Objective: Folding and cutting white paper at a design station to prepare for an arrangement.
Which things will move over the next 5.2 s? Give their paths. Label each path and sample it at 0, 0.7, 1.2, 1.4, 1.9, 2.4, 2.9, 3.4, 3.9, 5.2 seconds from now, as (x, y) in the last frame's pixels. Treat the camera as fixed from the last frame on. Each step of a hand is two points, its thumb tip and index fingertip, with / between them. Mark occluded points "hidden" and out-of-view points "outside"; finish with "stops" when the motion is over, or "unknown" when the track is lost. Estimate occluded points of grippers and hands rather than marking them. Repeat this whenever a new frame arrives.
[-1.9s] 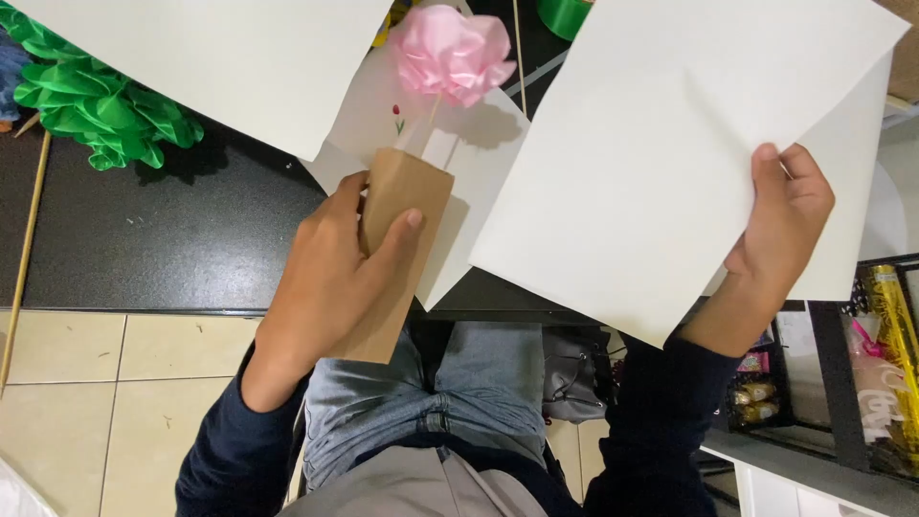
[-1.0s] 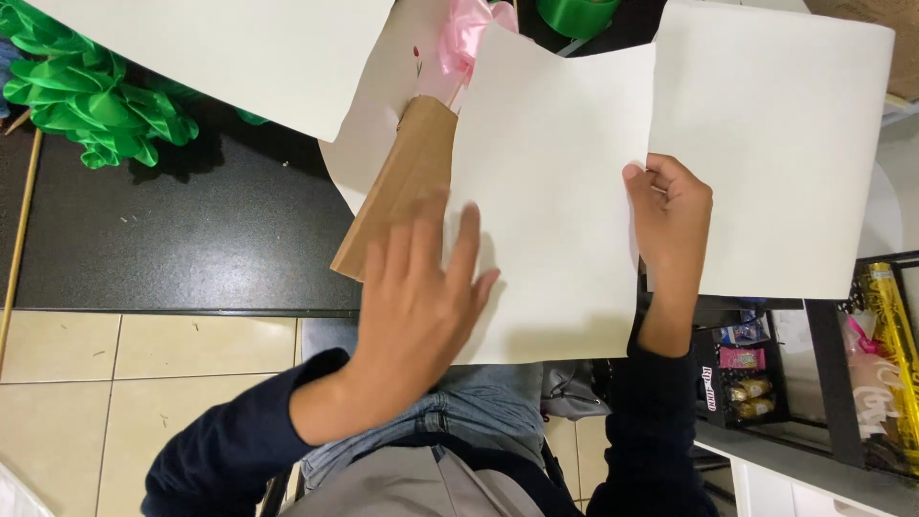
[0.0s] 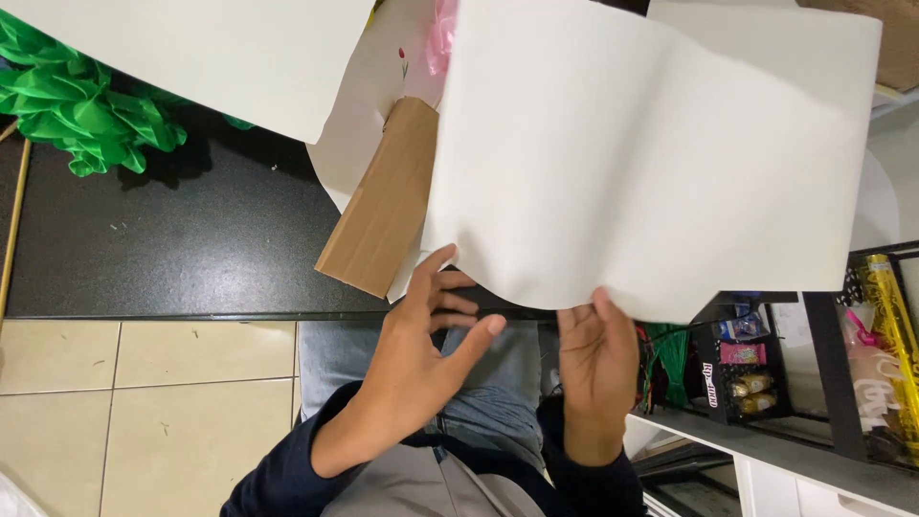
white wrapping paper sheet with small tulip print: (603, 165) (533, 237) (464, 266) (465, 263) (502, 256) (483, 211) (477, 211) (470, 204) (470, 207) (483, 206)
pink ribbon flower on a cardboard holder: (398, 165) (398, 165) (398, 165) (398, 165) (363, 107) (363, 119) stops
left hand: (496, 320)/(455, 247) (457, 224)/(456, 181) (385, 196)/(413, 142) (415, 173)/(394, 110) (362, 200)/(315, 138) (513, 275)/(496, 216) (512, 259)/(495, 201) (481, 236)/(499, 175) (516, 241)/(512, 180) (494, 228)/(521, 170)
right hand: (599, 295)/(603, 297) (513, 384)/(491, 331) (581, 332)/(593, 295) (563, 327)/(584, 294) (613, 307)/(622, 291) (592, 256)/(601, 230) (545, 309)/(573, 240) (502, 329)/(509, 265) (539, 341)/(511, 274) (543, 325)/(521, 291)

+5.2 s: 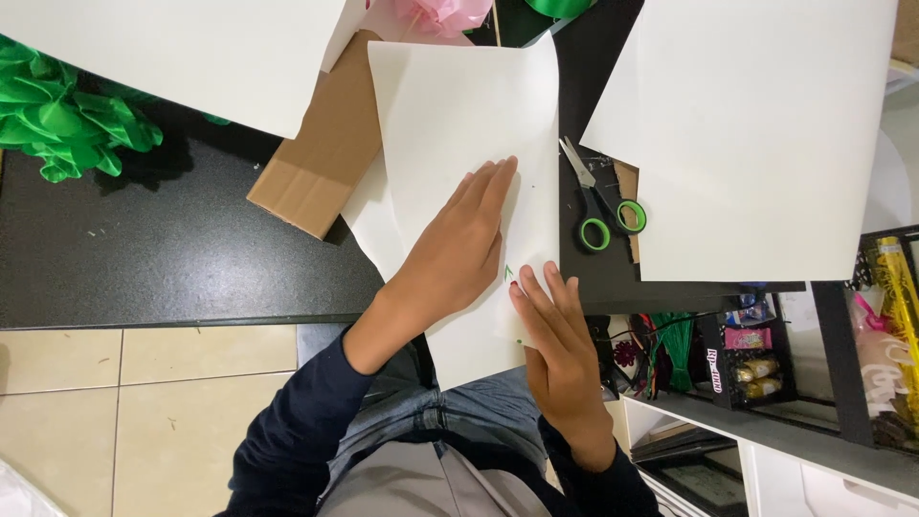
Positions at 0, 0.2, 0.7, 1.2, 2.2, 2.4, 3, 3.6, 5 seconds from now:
white wrapping paper sheet with small tulip print: (474, 204) (472, 204) (470, 198) (470, 175) (463, 178) (464, 178) (468, 179) (480, 185) (516, 170)
left hand: (486, 226)/(512, 165) (515, 216)/(516, 157) (524, 230)/(533, 174) (532, 203)/(532, 138) (520, 230)/(519, 157) (516, 227)/(513, 160) (463, 346)/(441, 340) (475, 317)/(417, 251) (570, 323)/(542, 237)
right hand: (538, 324)/(515, 291) (531, 326)/(507, 295) (524, 329)/(494, 301) (546, 278)/(527, 247) (521, 310)/(492, 284) (505, 321)/(485, 289) (487, 336)/(490, 289) (496, 342)/(497, 286) (525, 348)/(547, 351)

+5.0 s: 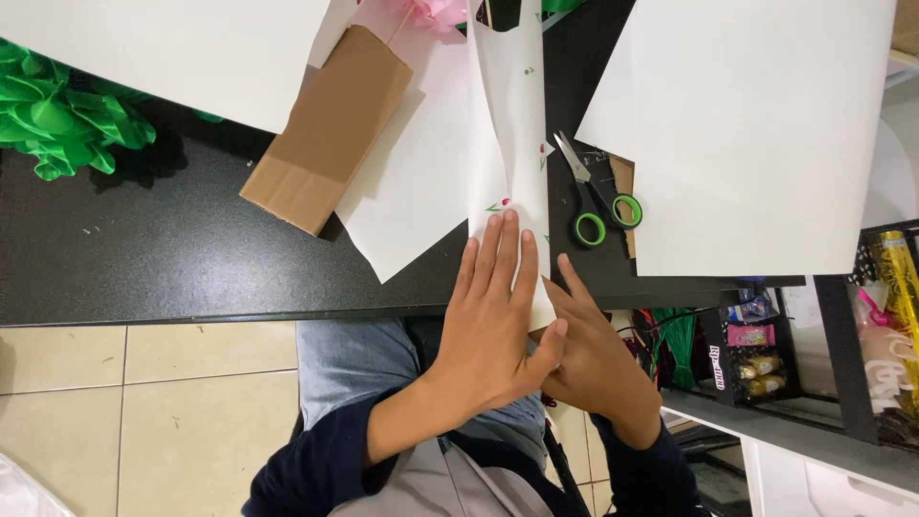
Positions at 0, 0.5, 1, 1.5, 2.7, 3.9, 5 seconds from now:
white wrapping paper sheet with small tulip print: (508, 165) (509, 167) (507, 169) (523, 184) (524, 200) (519, 204) (514, 209)
left hand: (563, 318)/(535, 232) (553, 314)/(532, 238) (490, 333)/(503, 235) (489, 313)/(492, 246) (463, 345)/(447, 289) (425, 320)/(416, 292) (417, 322)/(412, 297)
right hand: (519, 344)/(541, 347) (630, 195)/(610, 173) (558, 20)/(546, 11) (601, 85)/(592, 88) (468, 281)/(462, 227) (448, 299)/(448, 241) (499, 229)/(489, 192)

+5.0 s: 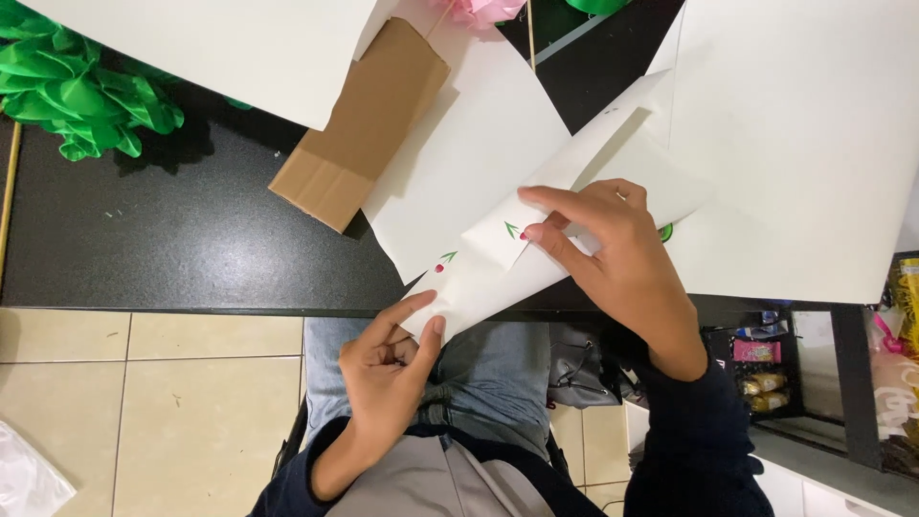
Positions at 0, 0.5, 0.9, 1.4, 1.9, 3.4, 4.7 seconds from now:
left hand: (437, 325)/(433, 298) (435, 328)/(431, 297) (438, 333)/(431, 303) (432, 332)/(424, 304) (433, 330)/(422, 299) (408, 314)/(416, 293) (419, 311)/(425, 287)
right hand: (530, 236)/(522, 197) (532, 245)/(513, 208) (536, 235)/(519, 227) (558, 236)/(545, 212) (485, 300)/(473, 260) (606, 202)/(595, 191) (438, 318)/(434, 266)

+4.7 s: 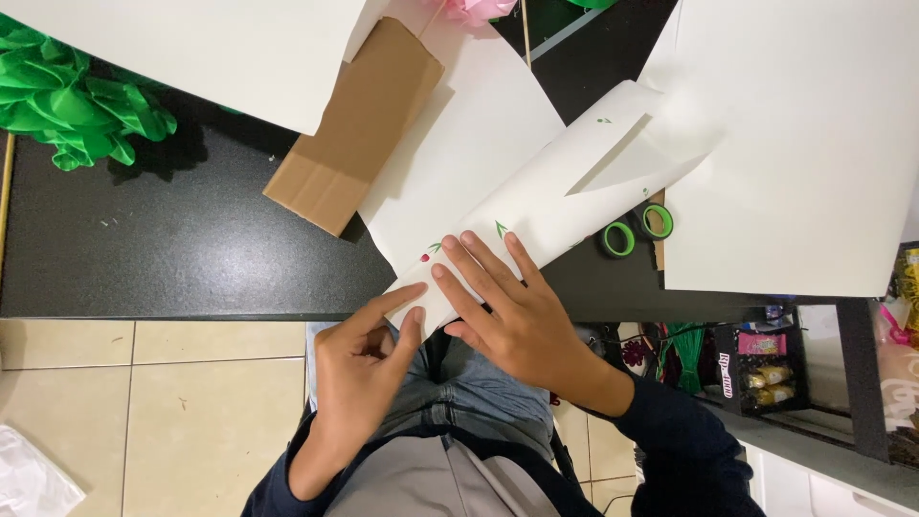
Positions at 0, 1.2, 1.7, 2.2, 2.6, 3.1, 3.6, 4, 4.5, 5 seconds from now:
white wrapping paper sheet with small tulip print: (538, 208) (543, 205) (544, 204) (541, 204) (535, 210) (530, 211) (526, 208) (515, 206) (497, 220) (494, 221)
left hand: (418, 314)/(425, 289) (430, 322)/(420, 288) (430, 319)/(419, 287) (429, 323)/(420, 287) (427, 327)/(416, 292) (426, 328)/(415, 291) (427, 327)/(415, 290) (411, 324)/(402, 287) (382, 320)/(297, 278) (405, 331)/(347, 273)
right hand: (438, 320)/(433, 268) (453, 316)/(452, 249) (458, 308)/(454, 241) (505, 250)/(504, 182) (505, 237)/(509, 161) (507, 233)/(508, 156) (507, 228)/(503, 154) (540, 208)/(549, 135) (668, 192)/(682, 162) (667, 197)/(672, 168)

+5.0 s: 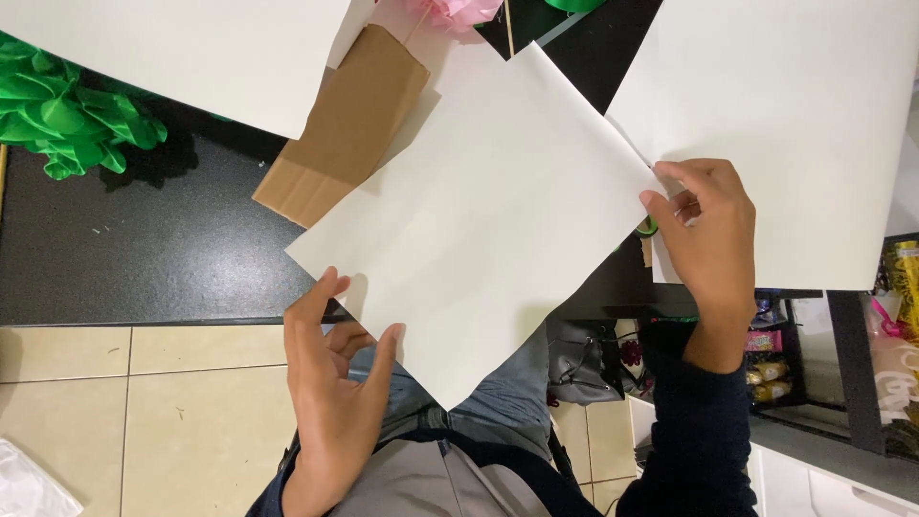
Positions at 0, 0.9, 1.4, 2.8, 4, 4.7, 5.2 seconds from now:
white wrapping paper sheet with small tulip print: (481, 223) (366, 227) (348, 234) (308, 243) (295, 237) stops
green and black scissors: (645, 227) (645, 227) (604, 201) (524, 397) (513, 398) stops
left hand: (393, 333)/(334, 276) (208, 331)/(147, 311) (507, 346)/(533, 342) (464, 333)/(473, 355) (500, 339)/(500, 353) (502, 336)/(502, 358) (500, 340)/(499, 366)
right hand: (650, 196)/(654, 167) (549, 252)/(552, 223) (615, 234)/(633, 200) (521, 454)/(498, 389) (495, 438)/(499, 376) stops

